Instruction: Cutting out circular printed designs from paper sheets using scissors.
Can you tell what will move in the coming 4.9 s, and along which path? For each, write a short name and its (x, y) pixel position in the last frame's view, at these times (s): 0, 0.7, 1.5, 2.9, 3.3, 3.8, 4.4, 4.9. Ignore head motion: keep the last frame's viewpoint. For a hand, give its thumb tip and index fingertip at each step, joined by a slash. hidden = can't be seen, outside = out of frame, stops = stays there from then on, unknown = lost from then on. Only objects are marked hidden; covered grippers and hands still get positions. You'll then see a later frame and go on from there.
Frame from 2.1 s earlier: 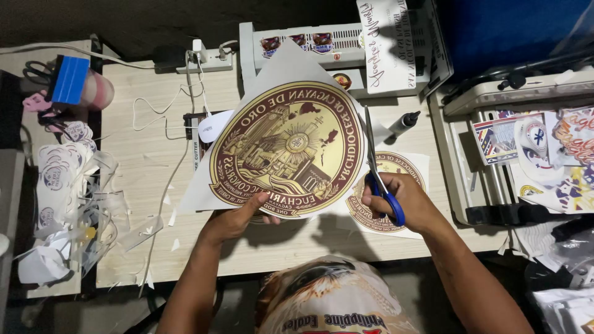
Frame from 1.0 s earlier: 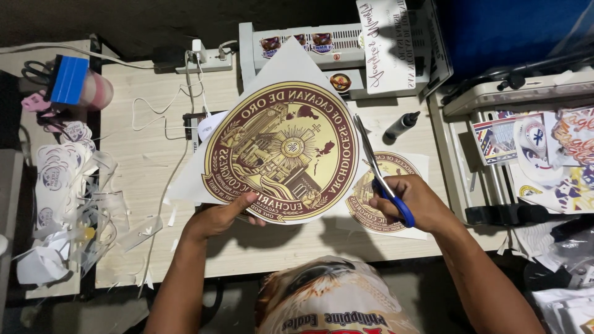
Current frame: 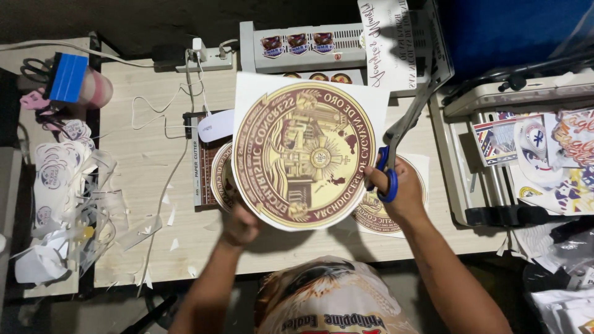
blue-handled scissors: (392, 148) (357, 181) (360, 176) (376, 177) (379, 177) (381, 177) (384, 177) (387, 180)
paper sheet with round gold and maroon seal: (304, 154) (279, 138) (283, 138) (287, 145) (288, 153) (289, 156) (290, 160) (289, 163)
left hand: (266, 215)/(275, 193) (272, 186)/(282, 185) (273, 187)/(283, 185) (264, 189)/(268, 184) (260, 192)/(260, 186) (260, 194)/(265, 188) (258, 194)/(262, 182) (255, 193)/(259, 176)
right hand: (367, 169)/(369, 168) (342, 202)/(344, 201) (346, 196)/(349, 202) (365, 199)/(370, 204) (368, 205)/(373, 205) (372, 204)/(377, 204) (377, 207)/(384, 209) (381, 206)/(392, 209)

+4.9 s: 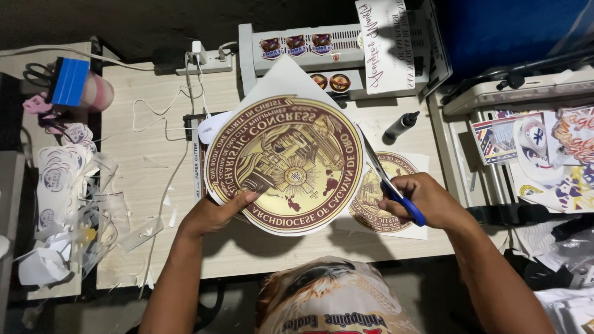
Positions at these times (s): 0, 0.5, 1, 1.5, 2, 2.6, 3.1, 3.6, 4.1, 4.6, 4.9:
blue-handled scissors: (384, 179) (393, 153) (397, 147) (408, 150) (403, 148) (360, 183) (358, 178) (361, 179) (367, 179) (371, 177) (376, 180)
paper sheet with round gold and maroon seal: (287, 163) (316, 196) (342, 168) (339, 173) (322, 151) (284, 139) (287, 142) (282, 141) (287, 147) (287, 150) (282, 153)
left hand: (253, 193)/(257, 176) (266, 204)/(276, 187) (303, 205)/(306, 172) (314, 197)/(313, 175) (292, 201)/(293, 215) (258, 188)/(261, 178) (261, 191)/(266, 182) (255, 190)/(261, 181) (253, 188)/(259, 182) (252, 189)/(261, 182) (247, 189)/(254, 181)
right hand: (379, 205)/(390, 208) (372, 182)/(374, 180) (368, 167)/(371, 173) (377, 169)/(377, 171) (374, 165)/(376, 159) (347, 209)/(348, 204) (344, 204)/(344, 202) (349, 201)/(352, 208) (354, 203)/(359, 207) (359, 201)/(365, 207) (369, 204)/(374, 208)

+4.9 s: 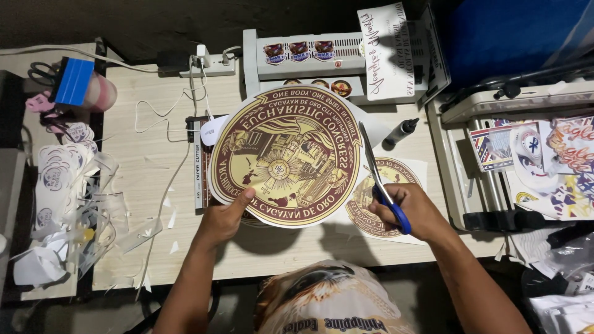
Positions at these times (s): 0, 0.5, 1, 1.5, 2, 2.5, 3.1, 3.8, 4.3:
blue-handled scissors: (378, 183) (379, 181) (382, 182) (381, 182) (390, 180) (385, 179) (409, 166) (415, 161) (421, 166)
paper sheet with round gold and maroon seal: (286, 155) (289, 165) (287, 168) (291, 173) (294, 171) (273, 178) (261, 181) stops
left hand: (250, 190)/(258, 182) (252, 191)/(256, 179) (250, 191)/(255, 179) (249, 194)/(254, 186) (251, 194)/(259, 183) (246, 194)/(248, 193) (225, 191)/(210, 175) (239, 198)/(232, 183) (261, 200)/(256, 185)
right hand: (370, 207)/(375, 211) (369, 210)/(374, 209) (374, 208)/(385, 213) (373, 209)/(382, 213) (381, 206)/(387, 208) (372, 196)/(380, 192) (419, 186)/(424, 171) (428, 175)/(427, 164) (436, 178)/(435, 174)

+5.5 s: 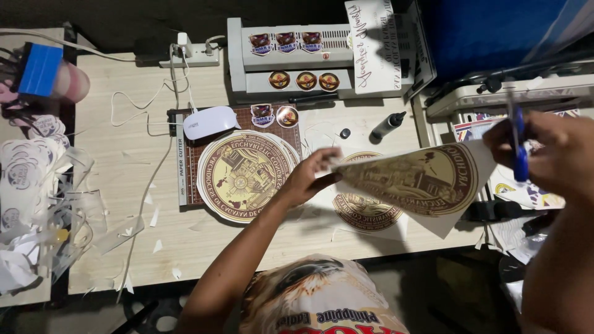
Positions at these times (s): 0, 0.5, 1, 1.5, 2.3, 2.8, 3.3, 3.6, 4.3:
blue-handled scissors: (516, 130) (437, 79) (345, 183) (337, 179) (342, 181) (342, 181) (345, 180) (348, 183) (355, 178)
paper sheet with round gold and maroon seal: (422, 181) (359, 172) (260, 136) (268, 139) (269, 142) (269, 142) (266, 137) (267, 137) (277, 144)
left hand: (342, 179)/(340, 153) (316, 194)/(315, 196) (267, 188)/(267, 218) (273, 192)/(282, 201) (281, 197)/(292, 203) (280, 196)/(294, 205) (271, 193)/(280, 194) (267, 193)/(273, 188) (267, 196)/(278, 203)
right hand: (490, 148)/(490, 135) (411, 114)/(426, 105) (334, 202)/(332, 200) (324, 203)/(325, 205) (329, 206)/(328, 204) (329, 200)/(331, 208) (333, 200)/(338, 209) (336, 204)/(341, 211) (343, 199)/(349, 207)

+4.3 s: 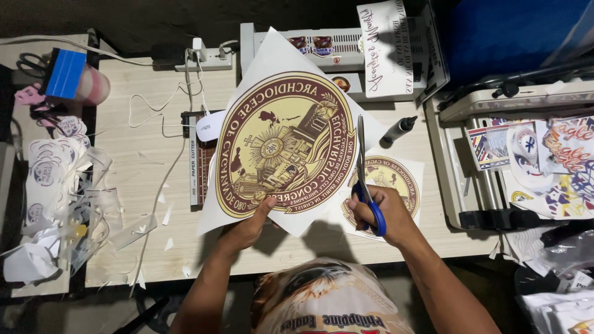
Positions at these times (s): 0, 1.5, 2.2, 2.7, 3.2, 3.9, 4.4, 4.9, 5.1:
blue-handled scissors: (362, 183) (377, 188) (407, 150) (400, 156) (353, 185) (353, 181) (359, 181) (363, 180) (364, 178)
paper sheet with round gold and maroon seal: (285, 147) (284, 157) (314, 156) (309, 148) (278, 132) (283, 138) (277, 136) (282, 137) (286, 138)
left hand: (273, 198)/(285, 206) (255, 202)/(261, 190) (241, 224)/(274, 184) (303, 200)/(311, 183) (276, 187)/(291, 188) (281, 192)/(293, 190) (270, 187)/(281, 184) (270, 188)/(280, 184) (272, 191)/(284, 190)
right hand: (349, 203)/(355, 211) (368, 213)/(375, 216) (375, 170)/(378, 179) (366, 172)/(369, 177) (338, 205)/(338, 203) (340, 200)/(340, 206) (348, 203)/(353, 209) stops

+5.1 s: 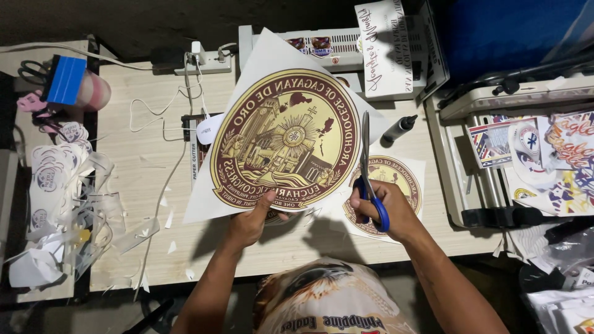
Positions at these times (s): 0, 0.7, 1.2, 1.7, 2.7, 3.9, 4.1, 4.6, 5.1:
blue-handled scissors: (365, 178) (373, 180) (375, 179) (378, 181) (403, 151) (354, 185) (354, 185) (360, 185) (365, 182)
paper sheet with round gold and maroon seal: (286, 140) (285, 142) (287, 150) (287, 156) (316, 181) (285, 144) (285, 146) (282, 141) (286, 144)
left hand: (273, 193)/(285, 192) (266, 191)/(277, 197) (264, 194)/(277, 196) (261, 194)/(272, 205) (252, 197)/(264, 193) (281, 193)/(296, 191) (282, 195)/(297, 193) (276, 191)/(294, 195) (274, 192)/(288, 189)
right hand: (350, 201)/(355, 206) (362, 204)/(368, 210) (364, 201)/(368, 206) (368, 206)/(375, 210) (376, 178)/(380, 179) (338, 207)/(339, 207) (339, 207)/(340, 211) (348, 206)/(350, 212) (351, 206)/(356, 211)

